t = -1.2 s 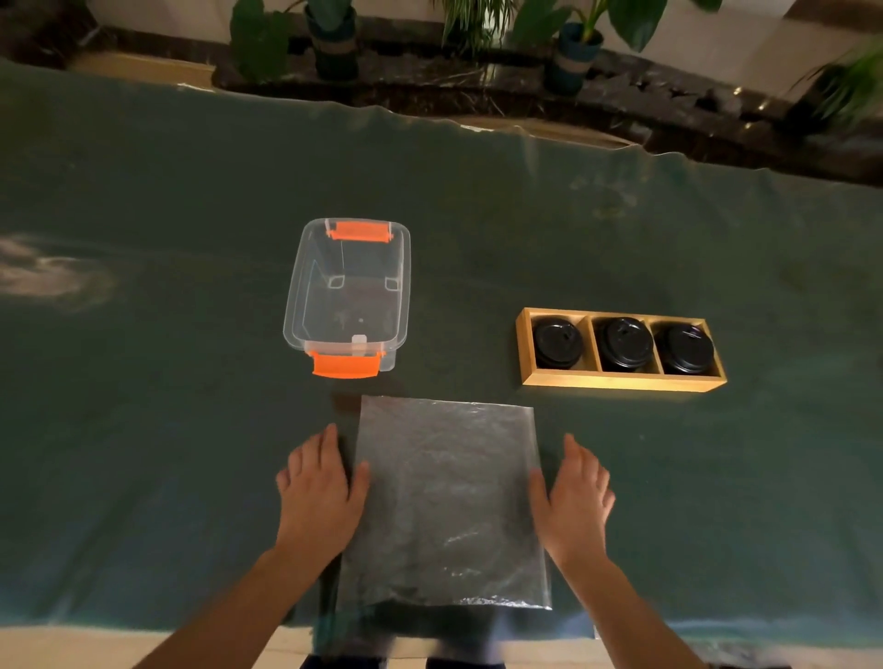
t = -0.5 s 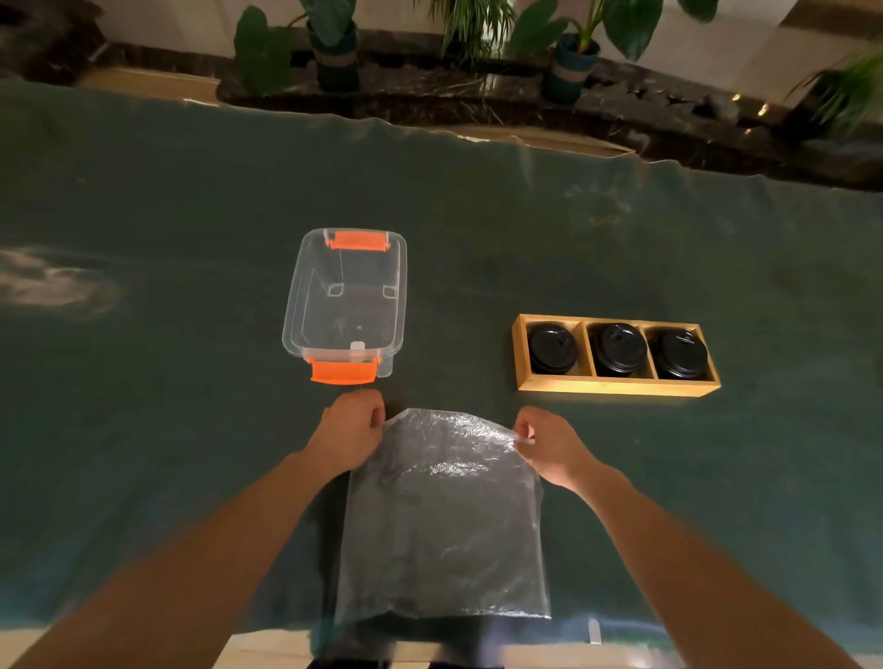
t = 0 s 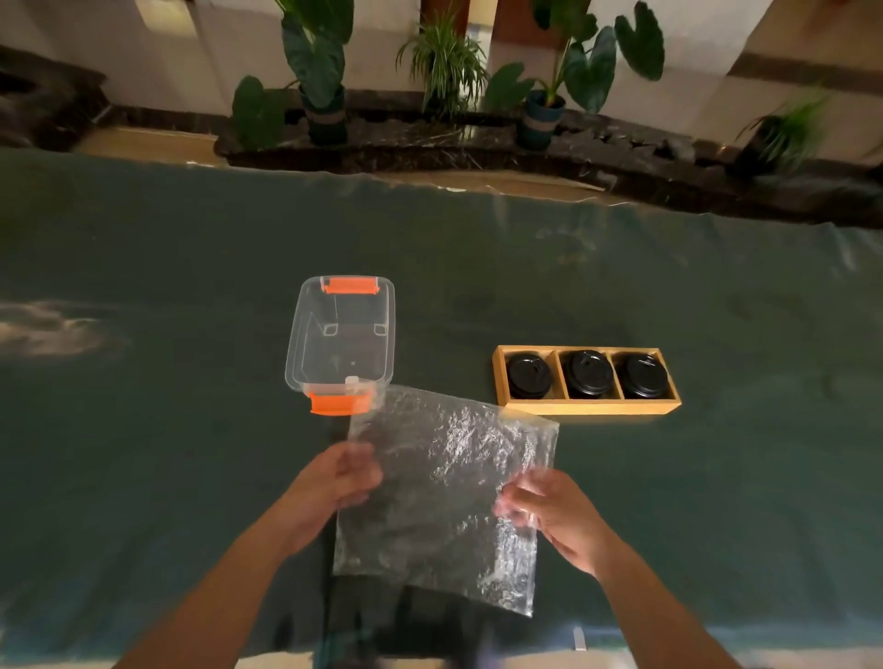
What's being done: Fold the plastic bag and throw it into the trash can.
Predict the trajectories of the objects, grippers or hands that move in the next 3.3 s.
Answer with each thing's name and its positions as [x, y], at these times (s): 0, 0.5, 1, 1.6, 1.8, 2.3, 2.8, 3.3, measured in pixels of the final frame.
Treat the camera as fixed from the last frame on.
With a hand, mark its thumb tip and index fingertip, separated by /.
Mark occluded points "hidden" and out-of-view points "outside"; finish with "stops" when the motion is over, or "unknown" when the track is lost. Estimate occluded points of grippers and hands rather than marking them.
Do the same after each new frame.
clear plastic bag: [444, 497] [501, 444] [613, 470] [873, 477] outside outside outside outside
left hand: [381, 477]/[376, 456] [394, 425]/[399, 412] [495, 403]/[505, 396] [857, 451]/[860, 434] outside outside outside outside
right hand: [499, 491]/[502, 500] [605, 460]/[596, 451] [719, 469]/[728, 459] outside outside outside outside outside

